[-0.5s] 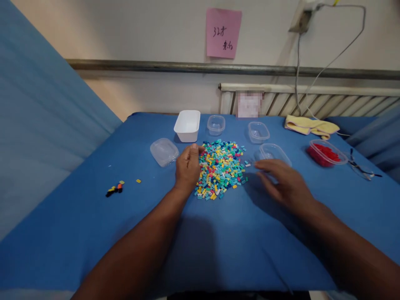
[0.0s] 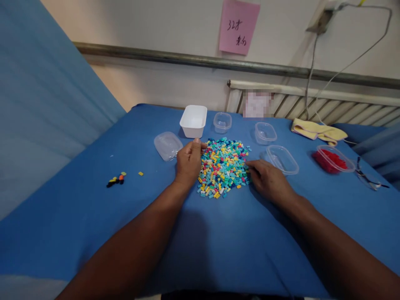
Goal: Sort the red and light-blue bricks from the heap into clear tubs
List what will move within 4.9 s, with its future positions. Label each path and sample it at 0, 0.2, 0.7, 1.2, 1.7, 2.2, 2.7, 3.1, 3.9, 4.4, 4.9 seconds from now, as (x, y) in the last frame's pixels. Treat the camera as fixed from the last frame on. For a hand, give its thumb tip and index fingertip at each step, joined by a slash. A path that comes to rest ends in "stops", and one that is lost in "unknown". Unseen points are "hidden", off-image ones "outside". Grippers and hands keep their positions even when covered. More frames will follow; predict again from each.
right hand: (250, 172)/(244, 167) (250, 175)/(245, 172) (247, 176)/(242, 170) (248, 176)/(243, 172) (268, 163)/(264, 159) (276, 159)/(274, 155) (247, 179)/(244, 175) (254, 176)/(248, 171) (267, 170)/(262, 167) (252, 187)/(245, 184) (278, 160)/(275, 158)

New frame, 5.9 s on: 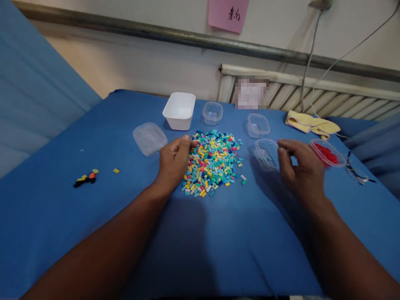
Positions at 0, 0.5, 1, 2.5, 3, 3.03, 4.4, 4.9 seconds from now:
right hand: (275, 154)/(271, 146) (245, 167)/(232, 162) (236, 169)/(230, 165) (244, 176)/(239, 175) (267, 167)/(269, 151) (268, 167)/(268, 152) (231, 188)/(227, 186) (234, 187)/(228, 187)

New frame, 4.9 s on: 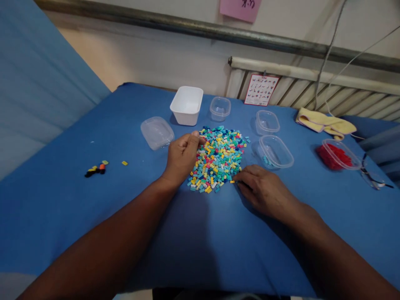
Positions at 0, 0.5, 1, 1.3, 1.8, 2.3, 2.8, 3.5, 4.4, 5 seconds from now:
right hand: (239, 184)/(233, 184) (232, 181)/(230, 182) (237, 186)/(235, 189) (241, 184)/(238, 185) (233, 181)/(231, 185) (233, 183)/(229, 183) (232, 184)/(229, 183) (282, 152)/(282, 147) (242, 174)/(234, 165) (245, 173)/(237, 167)

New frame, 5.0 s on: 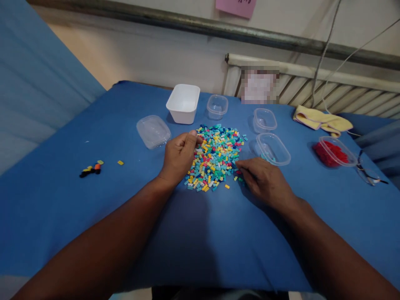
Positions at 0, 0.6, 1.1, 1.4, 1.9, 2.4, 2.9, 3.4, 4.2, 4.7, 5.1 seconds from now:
right hand: (242, 171)/(234, 165) (241, 176)/(233, 171) (235, 178)/(231, 176) (230, 175)/(226, 173) (231, 177)/(227, 178) (248, 164)/(245, 162) (275, 151)/(275, 145) (273, 151)/(271, 145) (247, 168)/(236, 158) (240, 170)/(233, 166) (240, 172)/(234, 169)

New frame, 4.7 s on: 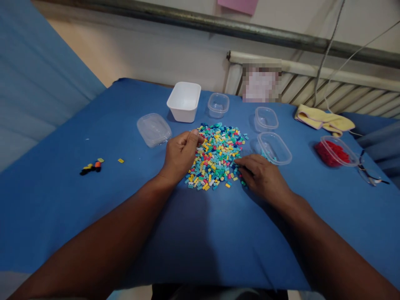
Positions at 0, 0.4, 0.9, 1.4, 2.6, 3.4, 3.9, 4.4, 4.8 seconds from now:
right hand: (241, 169)/(233, 165) (241, 171)/(234, 168) (239, 172)/(232, 170) (239, 173)/(232, 172) (274, 151)/(274, 149) (233, 166)/(230, 157) (241, 163)/(234, 160) (238, 168)/(234, 168) (240, 171)/(239, 174)

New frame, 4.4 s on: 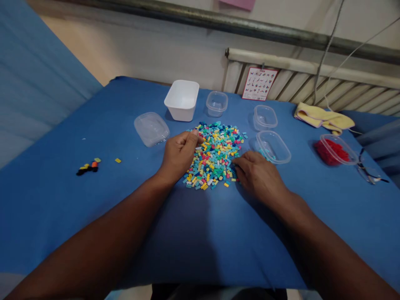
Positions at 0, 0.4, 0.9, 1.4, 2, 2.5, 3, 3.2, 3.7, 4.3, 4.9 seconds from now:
clear rectangular plastic tub: (273, 147) (273, 147) (273, 147) (265, 141) (264, 141) (274, 143) stops
right hand: (237, 167)/(233, 167) (239, 171)/(238, 174) (276, 148)/(274, 142) (240, 159)/(236, 156) (264, 149)/(269, 138) (266, 156)/(273, 144) (236, 159)/(236, 156) (238, 159)/(237, 159) (234, 165)/(229, 166) (269, 145)/(268, 140) (230, 167)/(224, 158)

